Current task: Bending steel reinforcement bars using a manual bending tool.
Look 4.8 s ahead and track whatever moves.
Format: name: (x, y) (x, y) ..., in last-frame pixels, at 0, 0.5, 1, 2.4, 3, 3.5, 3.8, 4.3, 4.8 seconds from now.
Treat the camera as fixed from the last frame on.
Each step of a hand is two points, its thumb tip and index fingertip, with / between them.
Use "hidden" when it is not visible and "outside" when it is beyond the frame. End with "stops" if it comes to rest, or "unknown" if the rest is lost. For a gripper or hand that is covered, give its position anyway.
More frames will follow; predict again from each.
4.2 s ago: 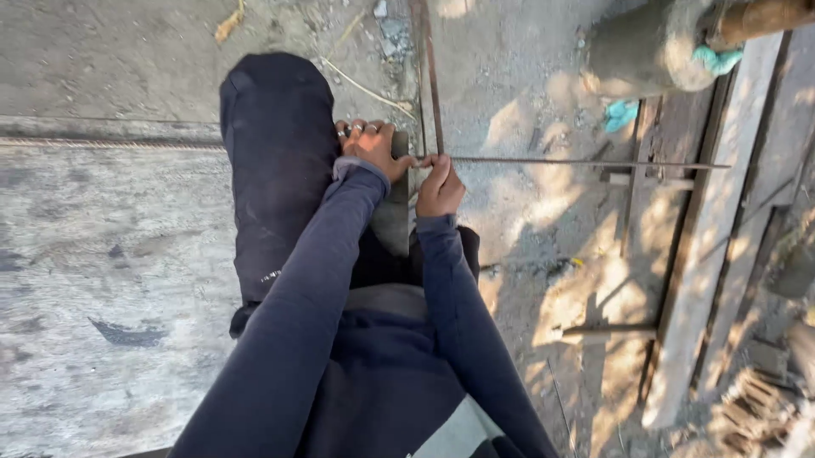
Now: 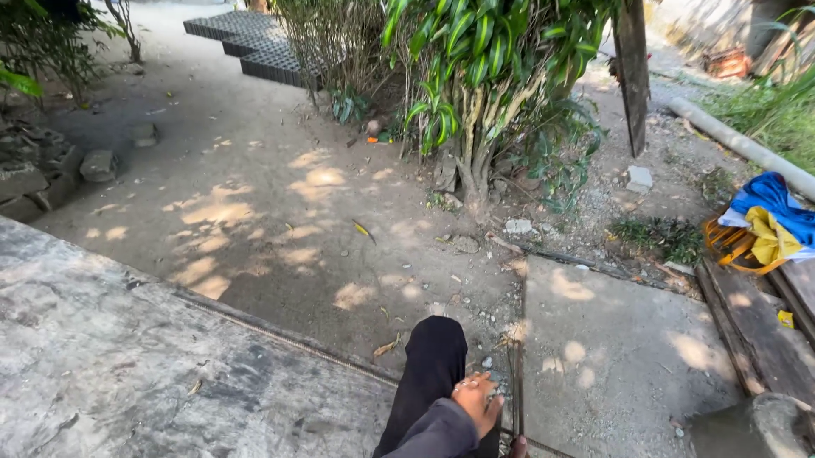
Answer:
rusty metal-frame hacksaw: hidden (518, 382) (521, 395) (521, 397) (529, 448) outside outside (515, 400) outside
left hand: (503, 399)/(498, 382) (490, 404)/(481, 414) (507, 432)/(501, 416) (490, 422)/(486, 414) (487, 423)/(483, 418) (487, 425)/(484, 419) (488, 423)/(485, 419) (487, 423)/(483, 420) (490, 430)/(486, 426)

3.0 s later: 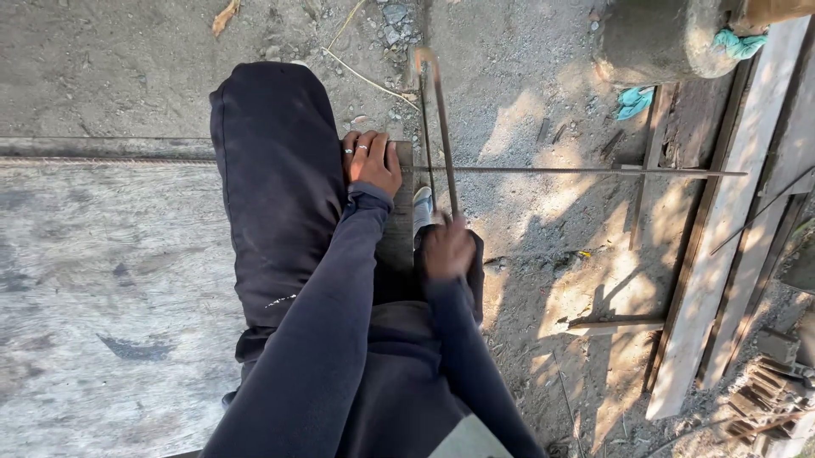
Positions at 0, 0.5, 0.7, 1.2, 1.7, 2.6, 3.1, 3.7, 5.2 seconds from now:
rusty metal-frame hacksaw: (446, 146) (446, 188) (465, 252) (428, 119) (470, 260) (455, 212) (440, 104) (448, 208) (439, 156)
right hand: (466, 236)/(459, 227) (457, 274)/(446, 278) (497, 333)/(469, 366) (455, 157)/(430, 195) (506, 346)/(472, 376) (489, 301)/(476, 288) (456, 209)/(434, 212) (471, 288)/(453, 290) (456, 234)/(435, 254)

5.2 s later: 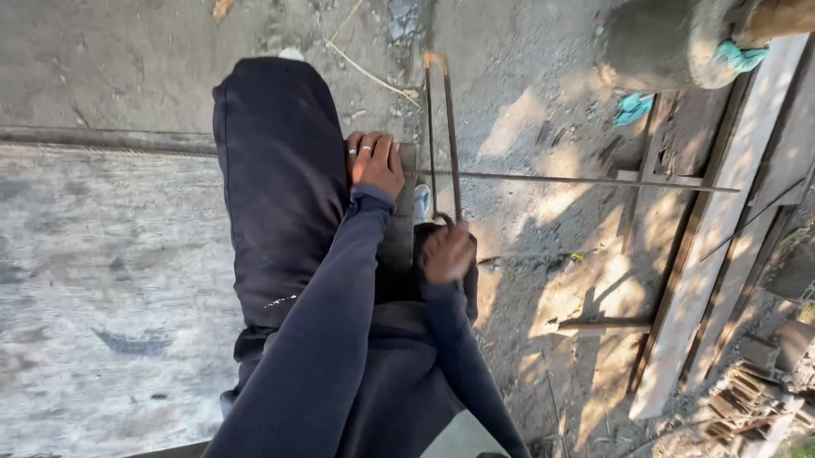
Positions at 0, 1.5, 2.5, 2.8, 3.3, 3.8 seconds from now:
rusty metal-frame hacksaw: (452, 146) (457, 109) (453, 88) (443, 104) (475, 256) (442, 100)
left hand: (400, 142)/(394, 138) (427, 171)/(403, 133) (423, 164)/(400, 129) stops
right hand: (466, 226)/(443, 245) (469, 206)/(441, 227) (460, 210)/(447, 200) (460, 156)/(433, 194) (505, 347)/(488, 361) (449, 164)/(464, 147)

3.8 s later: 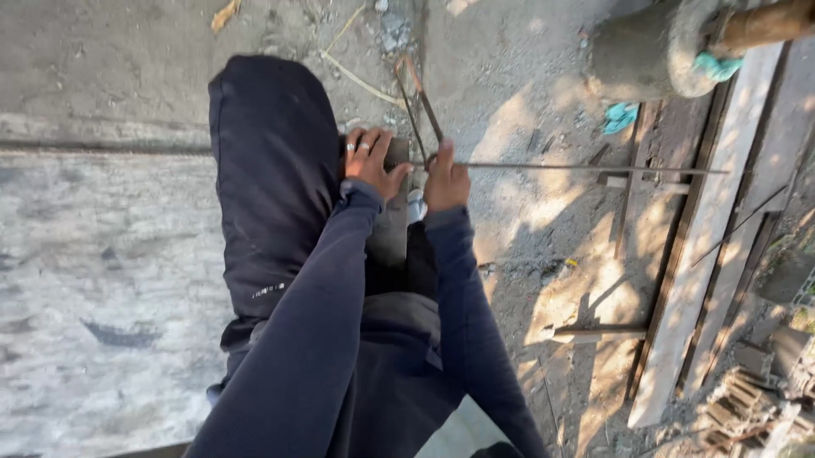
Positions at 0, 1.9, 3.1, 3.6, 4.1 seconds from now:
rusty metal-frame hacksaw: (427, 106) (435, 111) (433, 99) (440, 196) (430, 103)
right hand: (435, 167)/(449, 150) (435, 199)/(426, 210) (445, 188)/(419, 204) (466, 279)/(444, 297) (440, 203)/(426, 211)

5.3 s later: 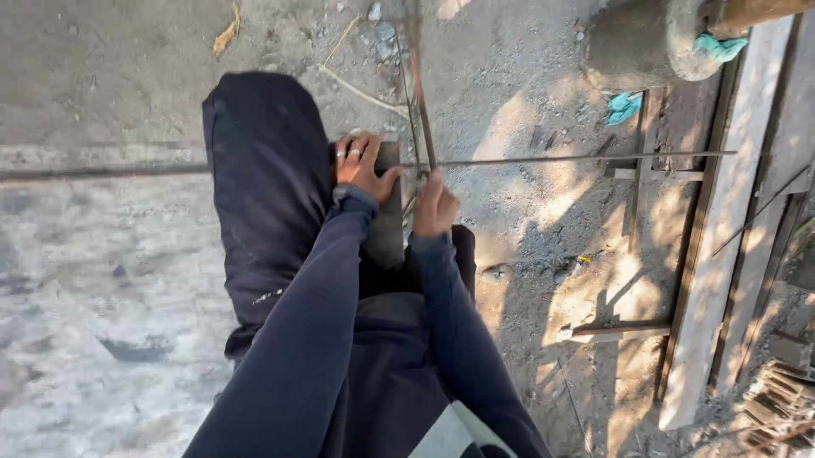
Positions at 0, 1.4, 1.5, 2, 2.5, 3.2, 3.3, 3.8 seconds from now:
rusty metal-frame hacksaw: (420, 99) (554, 281) (542, 279) (480, 245) (455, 247) (421, 103) (433, 149) (433, 149)
left hand: (402, 169)/(381, 137) (379, 146)/(365, 121) (379, 149)/(366, 123) (380, 158)/(369, 127) (396, 164)/(378, 133) (404, 163)/(381, 132) (405, 162)/(382, 132) (404, 169)/(384, 135)
right hand: (446, 189)/(430, 205) (537, 365)/(505, 389) (525, 359)/(501, 385) (498, 314)/(476, 353) (480, 333)/(461, 367) (437, 162)/(432, 182) (449, 222)/(435, 235) (453, 247)/(450, 234)

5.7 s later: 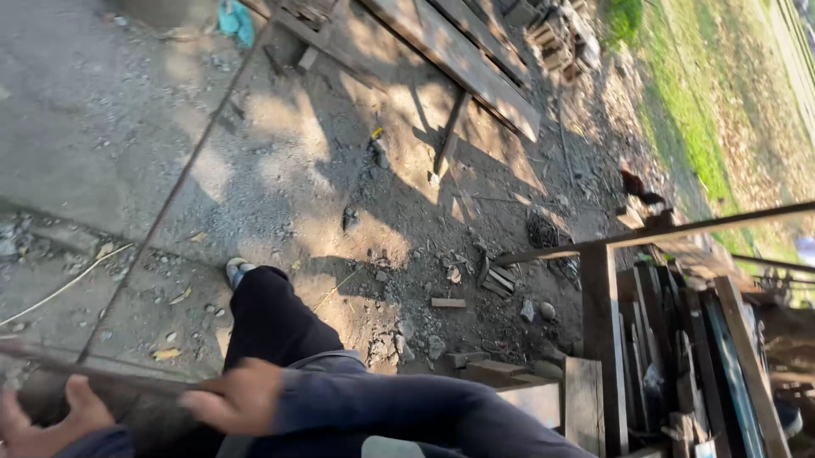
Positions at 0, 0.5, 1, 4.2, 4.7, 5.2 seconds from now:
rusty metal-frame hacksaw: (108, 374) (0, 335) outside (18, 306) (66, 286) (99, 272)
left hand: (74, 385)/(11, 387) (101, 364)/(31, 380) (81, 356)/(5, 377) (85, 339)/(21, 351) (85, 338)/(21, 348) (98, 338)/(34, 349)
right hand: (184, 403)/(210, 411) (140, 353)/(164, 366) (46, 367)/(115, 365) (129, 330)/(136, 323) unknown

